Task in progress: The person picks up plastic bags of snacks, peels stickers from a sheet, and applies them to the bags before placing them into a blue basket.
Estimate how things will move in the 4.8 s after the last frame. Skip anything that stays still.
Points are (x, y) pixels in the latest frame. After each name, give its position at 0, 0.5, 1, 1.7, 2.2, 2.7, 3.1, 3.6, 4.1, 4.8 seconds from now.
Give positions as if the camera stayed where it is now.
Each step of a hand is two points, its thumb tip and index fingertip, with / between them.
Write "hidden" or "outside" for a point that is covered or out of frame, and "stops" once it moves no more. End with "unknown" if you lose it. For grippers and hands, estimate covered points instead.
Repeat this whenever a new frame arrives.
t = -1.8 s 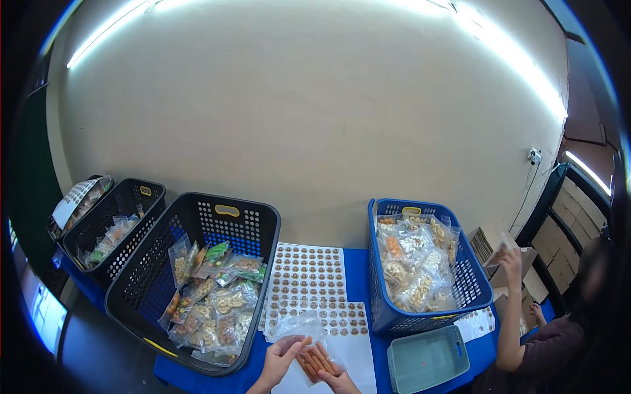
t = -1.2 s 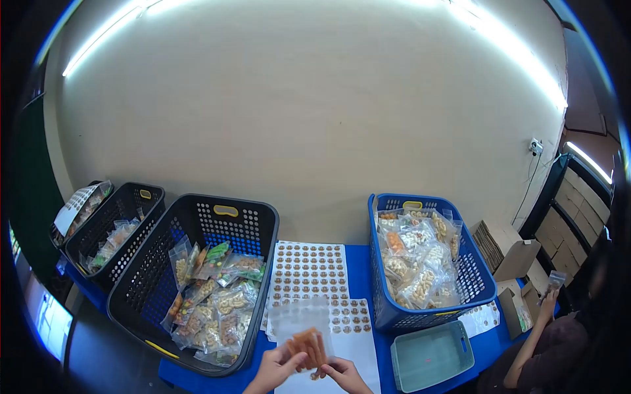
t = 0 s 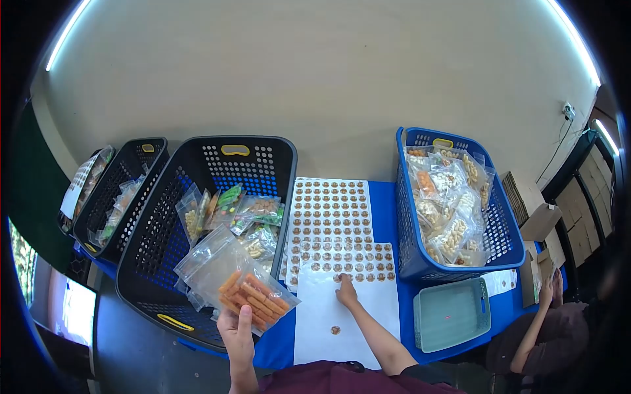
clear bag of orange snack sticks: (239, 282) (239, 285) (288, 288) (346, 305) (346, 302) (337, 298) (335, 306) (348, 313) (353, 312) (356, 333)
round brown sticker: (338, 278) (344, 290) (386, 281) (346, 319) (346, 313) (339, 308) (334, 315) (348, 322) (350, 321) (351, 344)
left hand: (244, 306)/(242, 292) (245, 308)/(244, 295) (290, 313)/(285, 288) (330, 316)/(338, 308) (341, 318)/(337, 305) (335, 314)/(334, 305) (330, 308)/(333, 307) (347, 324)/(347, 314) (351, 329)/(348, 324) (349, 340)/(352, 330)
right hand: (337, 291)/(341, 278) (344, 291)/(346, 289) (387, 279)/(386, 275) (357, 315)/(371, 301) (355, 313)/(368, 301) (362, 310)/(378, 284) (336, 323)/(343, 305) (352, 321)/(356, 314) (354, 318)/(357, 316) (356, 341)/(360, 335)

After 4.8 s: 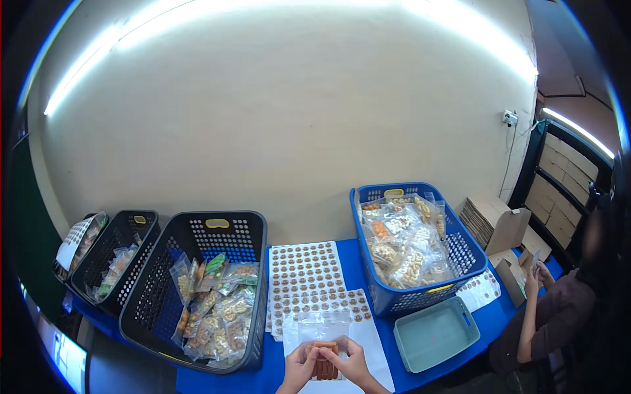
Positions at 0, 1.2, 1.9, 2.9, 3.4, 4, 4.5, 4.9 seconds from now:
clear bag of orange snack sticks: (324, 345) (431, 324) (428, 317) (445, 329) (440, 329) (408, 336) (432, 354) (456, 329)
round brown sticker: (320, 353) (429, 327) (431, 323) (445, 336) hidden hidden hidden hidden
left hand: (319, 349)/(321, 344) (434, 331)/(426, 324) (431, 326)/(424, 324) (434, 317)/(434, 316) (432, 319)/(431, 320) (380, 324)/(380, 329) (431, 329)/(431, 327) (457, 327)/(453, 324)
right hand: (325, 350)/(329, 347) (432, 322)/(431, 321) (436, 324)/(429, 321) (445, 332)/(438, 330) (452, 326)/(448, 315) (431, 343)/(435, 339) (446, 343)/(446, 338) (464, 323)/(464, 322)

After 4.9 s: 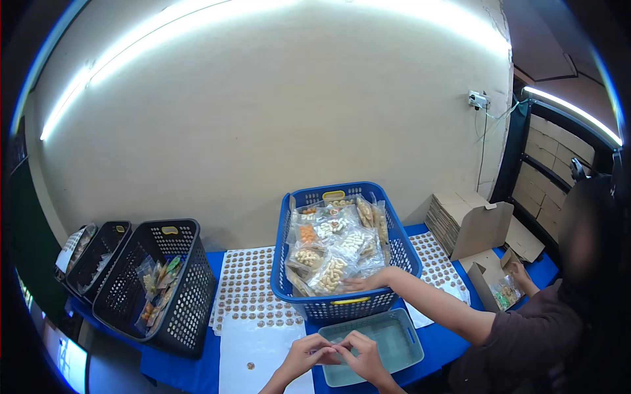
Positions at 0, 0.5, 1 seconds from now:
clear bag of orange snack sticks: (329, 353) (289, 332) (322, 350)
left hand: (332, 351)/(330, 347) (266, 314)/(273, 317) (325, 332)/(327, 341)
right hand: (338, 349)/(341, 348) (338, 360)/(342, 360) (337, 368)/(331, 369)

